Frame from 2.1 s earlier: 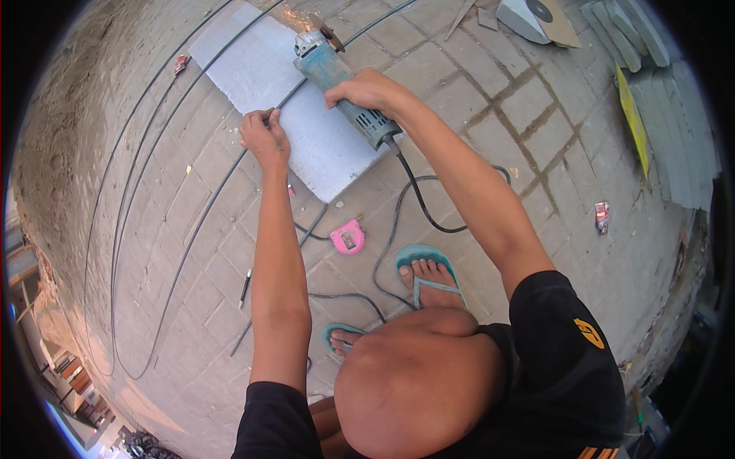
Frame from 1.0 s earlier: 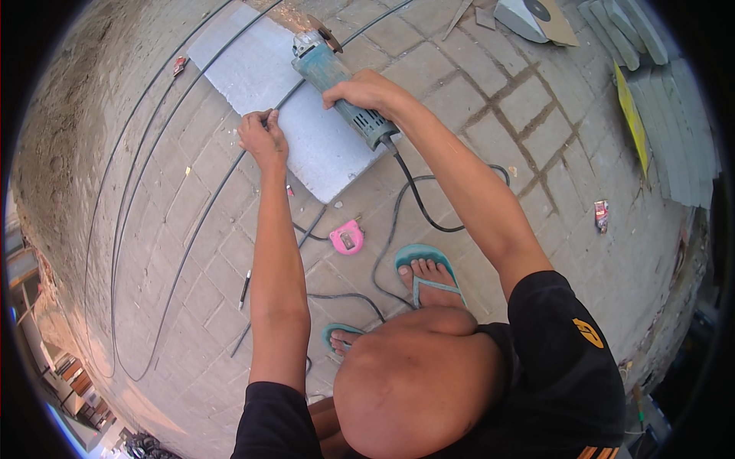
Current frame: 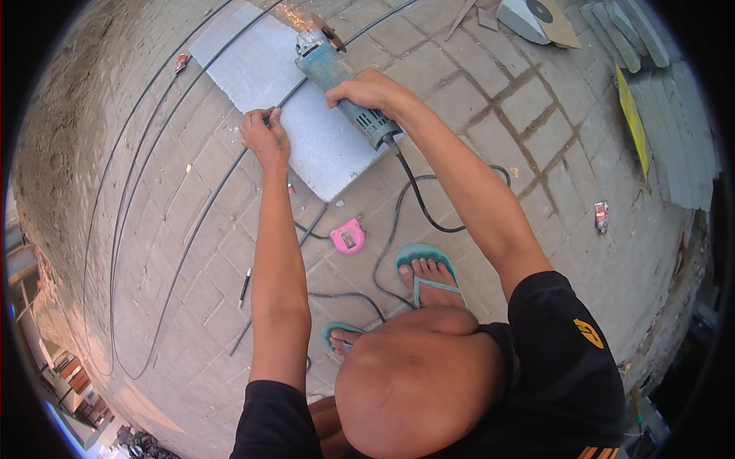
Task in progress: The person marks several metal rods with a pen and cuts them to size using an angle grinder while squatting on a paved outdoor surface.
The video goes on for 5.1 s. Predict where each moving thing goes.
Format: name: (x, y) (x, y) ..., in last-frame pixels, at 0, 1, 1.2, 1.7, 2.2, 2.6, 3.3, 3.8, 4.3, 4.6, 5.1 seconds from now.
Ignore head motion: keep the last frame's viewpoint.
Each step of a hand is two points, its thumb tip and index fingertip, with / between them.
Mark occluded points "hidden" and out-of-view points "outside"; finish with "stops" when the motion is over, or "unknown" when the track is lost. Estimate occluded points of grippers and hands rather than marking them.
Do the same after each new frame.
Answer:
teal angle grinder: (339, 84) (341, 83) (338, 84) (338, 83) (337, 83) (338, 85) (342, 84) (364, 32) outside outside (305, 32)
long U-bent metal rod: (207, 210) (208, 210) (206, 213) (206, 213) (205, 214) (206, 214) (208, 213) (202, 223) (211, 240) (215, 239) (201, 256)
right hand: (330, 104)/(346, 104) (332, 104)/(348, 104) (333, 105)/(349, 104) (333, 105)/(350, 105) (332, 105)/(350, 106) (334, 107)/(350, 108) (336, 105)/(351, 105) (361, 50)/(373, 55) (444, 15)/(450, 20) (425, 17)/(433, 22) (300, 49)/(318, 50)

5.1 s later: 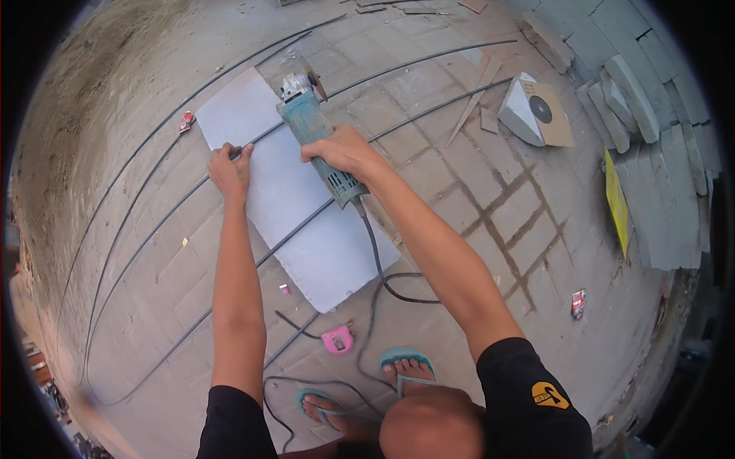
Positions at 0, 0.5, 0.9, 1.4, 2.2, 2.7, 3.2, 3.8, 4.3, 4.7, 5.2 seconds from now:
long U-bent metal rod: (193, 329) (184, 337) (184, 337) (185, 336) (189, 339) (185, 342) stops

